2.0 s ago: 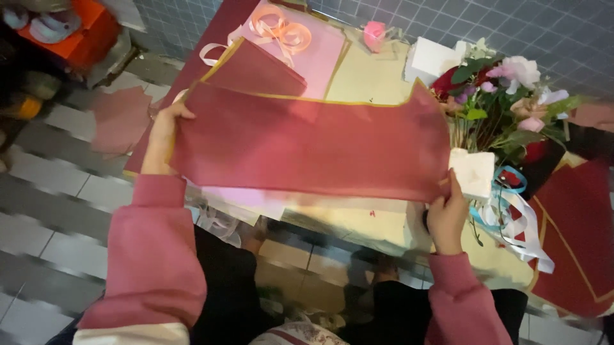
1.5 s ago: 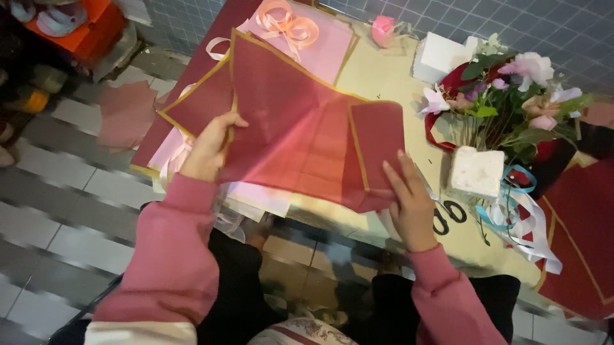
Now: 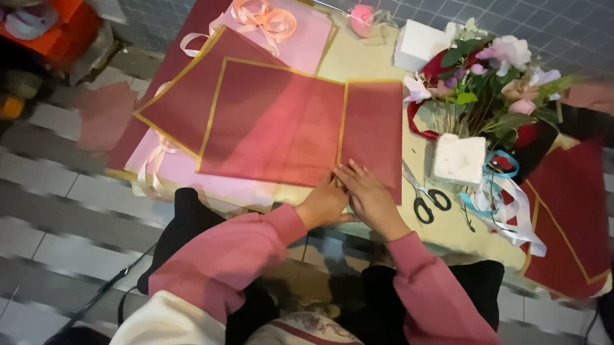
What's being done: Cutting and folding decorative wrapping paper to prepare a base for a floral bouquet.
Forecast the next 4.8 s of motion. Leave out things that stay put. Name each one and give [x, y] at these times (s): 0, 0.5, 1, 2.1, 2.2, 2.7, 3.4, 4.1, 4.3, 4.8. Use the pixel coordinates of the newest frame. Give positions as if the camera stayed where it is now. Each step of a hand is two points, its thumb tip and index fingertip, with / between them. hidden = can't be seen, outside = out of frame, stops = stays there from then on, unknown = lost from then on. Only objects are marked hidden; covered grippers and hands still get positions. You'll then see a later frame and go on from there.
dark red wrapping sheet with gold border: [302, 129] [301, 131] [299, 129] [309, 136] [310, 138] [315, 141] [314, 143] [340, 146] [348, 142] [353, 144]
left hand: [356, 222]/[348, 188] [294, 169]/[296, 149] [298, 176]/[298, 154] [309, 182]/[313, 167] [307, 188]/[314, 170] [262, 159]/[253, 146] [228, 146]/[224, 146] [312, 142]/[291, 149] [340, 155]/[333, 161] [373, 173]/[360, 180]
right hand: [352, 188]/[335, 169] [342, 189]/[324, 173] [311, 186]/[304, 165] [347, 184]/[349, 154] [346, 188]/[348, 157] [342, 196]/[346, 165] [339, 196]/[341, 164] [341, 197]/[348, 160] [350, 178]/[355, 155] [391, 146]/[379, 146]

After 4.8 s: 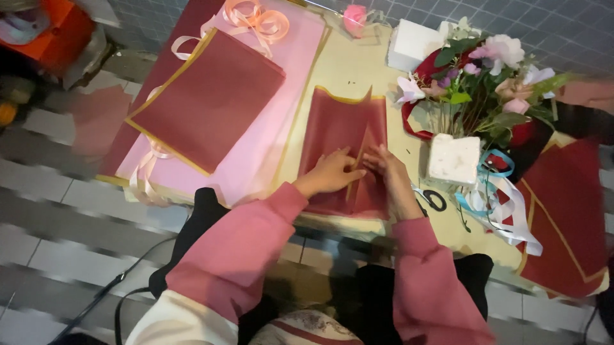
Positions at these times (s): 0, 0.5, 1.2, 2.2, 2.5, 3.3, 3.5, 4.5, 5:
dark red wrapping sheet with gold border: [345, 144] [345, 149] [343, 151] [338, 155] stops
left hand: [366, 172]/[353, 179] [354, 181]/[362, 174] [305, 147]/[294, 144] [303, 154]/[294, 152] [306, 159]/[297, 153] [309, 160]/[294, 152] [309, 159]/[294, 153] [305, 162]/[291, 161] [315, 168]/[303, 131]
right hand: [382, 144]/[371, 145] [374, 167]/[376, 144] [379, 174]/[388, 155] [380, 168]/[384, 168] [376, 167]/[383, 176] [376, 161]/[380, 179] [371, 159]/[380, 178] [372, 168]/[375, 166] [367, 166]/[379, 154]

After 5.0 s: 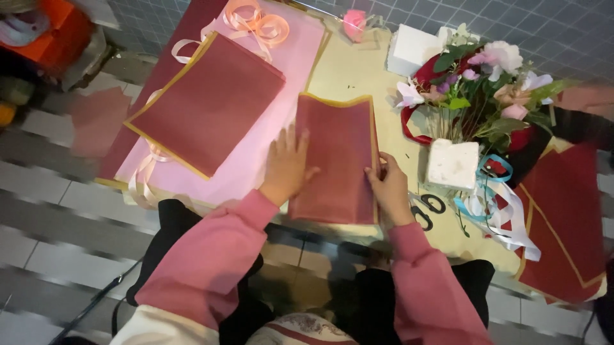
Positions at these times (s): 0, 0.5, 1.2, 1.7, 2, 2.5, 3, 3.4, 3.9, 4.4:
left hand: [315, 170]/[303, 132] [326, 184]/[315, 144] stops
right hand: [367, 169]/[379, 156] [357, 171]/[377, 143] [367, 174]/[375, 153] [362, 179]/[373, 156] [359, 177]/[376, 153] [355, 178]/[362, 151] [354, 179]/[365, 154] [354, 179]/[368, 154] [356, 175]/[373, 149] [352, 177]/[369, 155]

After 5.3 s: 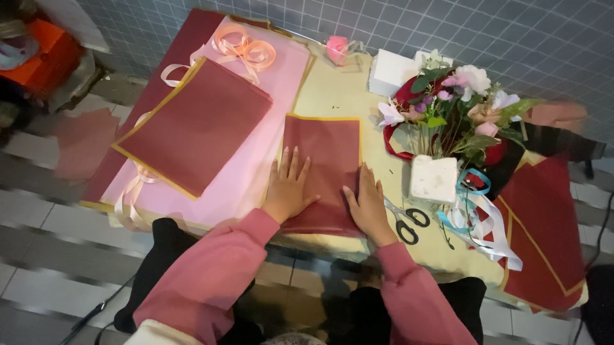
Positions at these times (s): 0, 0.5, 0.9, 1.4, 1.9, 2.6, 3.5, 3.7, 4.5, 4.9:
left hand: [319, 196]/[307, 160] [320, 196]/[308, 159] [321, 195]/[309, 159] [340, 225]/[337, 186] [341, 224]/[338, 186] [341, 225]/[339, 188] [317, 186]/[312, 157] [307, 183]/[299, 154] [320, 189]/[301, 155] [324, 193]/[301, 155]
right hand: [345, 186]/[363, 164] [341, 189]/[359, 164] [340, 190]/[355, 168] [340, 190]/[355, 169] [376, 204]/[380, 188] [372, 195]/[374, 177] [341, 200]/[356, 179] [342, 200]/[357, 179] [348, 196]/[361, 182] [348, 182]/[361, 174]

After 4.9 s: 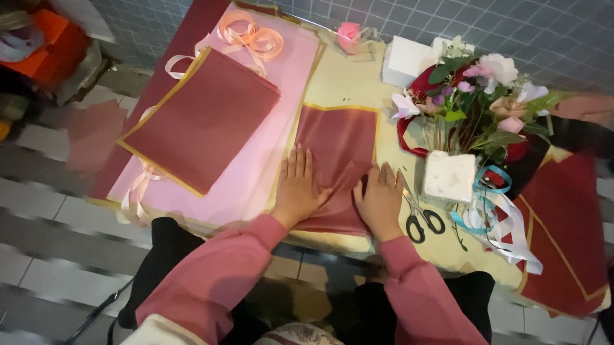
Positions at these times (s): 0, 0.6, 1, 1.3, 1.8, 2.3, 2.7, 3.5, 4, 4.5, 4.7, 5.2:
right hand: [359, 181]/[372, 173] [333, 200]/[348, 173] [339, 196]/[362, 172] [357, 187]/[380, 166] [346, 191]/[358, 161] [346, 164]/[362, 141] [356, 155]/[373, 136] [349, 159]/[363, 133] [342, 140]/[359, 120] [359, 127]/[378, 112] [363, 131]/[382, 114] [366, 184]/[387, 161]

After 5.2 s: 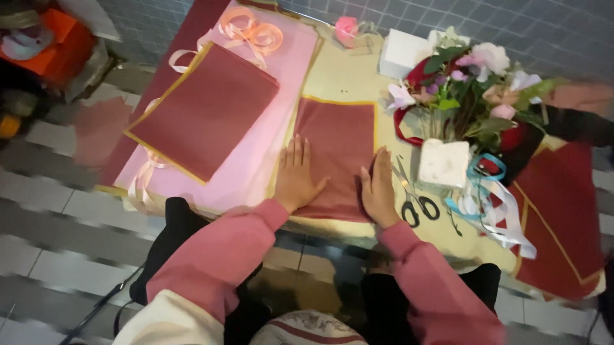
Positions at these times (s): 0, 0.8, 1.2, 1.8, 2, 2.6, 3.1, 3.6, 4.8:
dark red wrapping sheet with gold border: [333, 160] [333, 161] [336, 161] [335, 164] [335, 164] [336, 158] [336, 160] [338, 158] [321, 142]
left hand: [328, 182]/[306, 144] [328, 181]/[305, 145] [316, 174]/[305, 145] [301, 168]/[302, 144] [300, 162]/[302, 138] [308, 137]/[300, 113] [311, 129]/[301, 104] [296, 134]/[298, 111] [262, 114]/[252, 106]
right hand: [361, 171]/[381, 149] [328, 195]/[341, 167] [313, 212]/[317, 195] [288, 220]/[286, 202] [288, 217]/[288, 200] [289, 214]/[289, 195] [288, 214]/[288, 195] [293, 214]/[292, 196] [334, 199]/[329, 196]

